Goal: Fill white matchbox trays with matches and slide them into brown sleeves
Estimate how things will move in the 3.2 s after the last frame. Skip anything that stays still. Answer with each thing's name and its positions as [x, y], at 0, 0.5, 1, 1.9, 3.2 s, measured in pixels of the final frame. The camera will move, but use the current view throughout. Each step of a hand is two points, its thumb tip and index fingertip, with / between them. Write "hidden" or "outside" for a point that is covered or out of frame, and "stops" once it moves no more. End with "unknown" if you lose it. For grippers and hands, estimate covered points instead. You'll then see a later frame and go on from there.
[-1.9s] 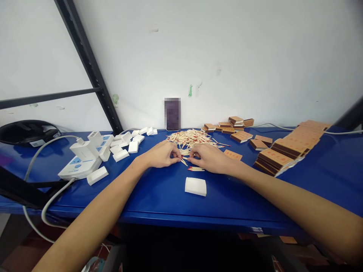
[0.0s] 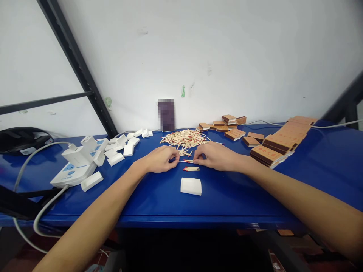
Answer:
small bunch of red-tipped matches: [192, 168] [192, 168] [191, 166] [191, 162] [192, 182]
left hand: [176, 162]/[175, 164] [176, 158]/[177, 160] [188, 166]/[185, 165] [188, 165]/[184, 164] [188, 184]/[183, 186]
right hand: [195, 161]/[196, 164] [192, 160]/[192, 164] [190, 166]/[192, 165] [191, 166]/[194, 166] [196, 184]/[202, 187]

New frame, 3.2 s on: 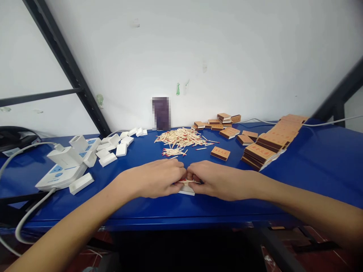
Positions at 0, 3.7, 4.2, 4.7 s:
white matchbox tray: [187, 189] [186, 176] stops
right hand: [190, 184]/[196, 187] [183, 185]/[189, 179] stops

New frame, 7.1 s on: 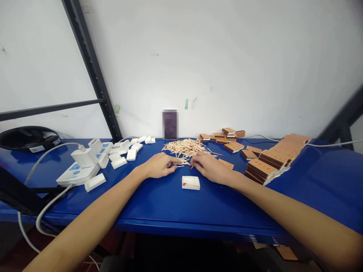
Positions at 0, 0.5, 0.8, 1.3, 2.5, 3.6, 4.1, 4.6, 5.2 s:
small bunch of red-tipped matches: [182, 163] [182, 164] [181, 163] [183, 166] [186, 170] stops
left hand: [176, 167]/[183, 164] [171, 170]/[178, 167] [173, 168]/[174, 168] [178, 166]/[179, 167] [175, 171]/[184, 164] [174, 168]/[181, 168] [173, 166]/[180, 166] [174, 169]/[184, 171] [176, 166]/[184, 165]
right hand: [195, 163]/[192, 167] [192, 164]/[193, 168] [189, 163]/[189, 167] [186, 167]/[185, 169] [193, 164]/[186, 166] [192, 163]/[186, 165] [194, 163]/[185, 167] stops

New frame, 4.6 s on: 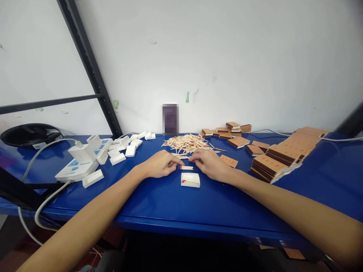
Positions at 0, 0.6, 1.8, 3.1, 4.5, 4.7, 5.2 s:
left hand: [175, 166]/[185, 167] [177, 162]/[185, 161] [179, 163]/[184, 164] [183, 172]/[186, 168] [176, 160]/[179, 162] stops

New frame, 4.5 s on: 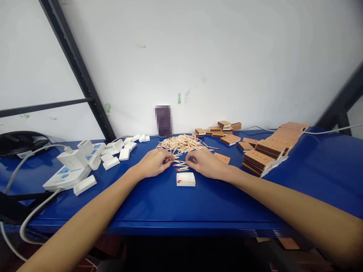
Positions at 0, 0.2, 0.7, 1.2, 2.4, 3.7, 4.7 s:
small bunch of red-tipped matches: [181, 167] [181, 167] [181, 167] [181, 167] [181, 164] [186, 175] [182, 171]
left hand: [170, 161]/[173, 163] [171, 160]/[174, 160] [171, 159]/[174, 161] [173, 161]/[178, 163] [180, 166]/[179, 166] [184, 182]/[177, 183] [175, 165]/[182, 166]
right hand: [188, 162]/[187, 165] [188, 162]/[187, 165] [186, 162]/[185, 165] [186, 161]/[182, 160] [182, 165]/[183, 166] [188, 175]/[192, 179] [186, 168]/[186, 173]

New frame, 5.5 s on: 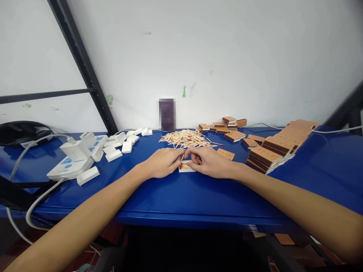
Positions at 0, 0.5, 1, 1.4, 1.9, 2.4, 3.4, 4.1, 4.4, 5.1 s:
white matchbox tray: [187, 167] [186, 168] [186, 167] [183, 175] stops
small bunch of red-tipped matches: [186, 165] [186, 166] [185, 166] [183, 174] stops
small bunch of red-tipped matches: hidden hidden [175, 151] [175, 151] [176, 151] [182, 157] [181, 157] [182, 157] [182, 158] [184, 159]
left hand: [180, 159]/[181, 163] [182, 157]/[182, 162] [170, 142]/[164, 152] [168, 143]/[165, 146] [171, 151]/[172, 151] [178, 157]/[178, 157] [174, 155]/[177, 157] [174, 157]/[178, 158] [175, 158]/[179, 160] [172, 156]/[175, 156]
right hand: [189, 164]/[186, 161] [193, 163]/[187, 160] [186, 174]/[182, 168] [182, 183]/[180, 172] [187, 156]/[177, 153] [187, 157]/[184, 157] [188, 158]/[184, 160] [187, 158]/[184, 161] [187, 158]/[185, 160] [192, 155]/[187, 159]

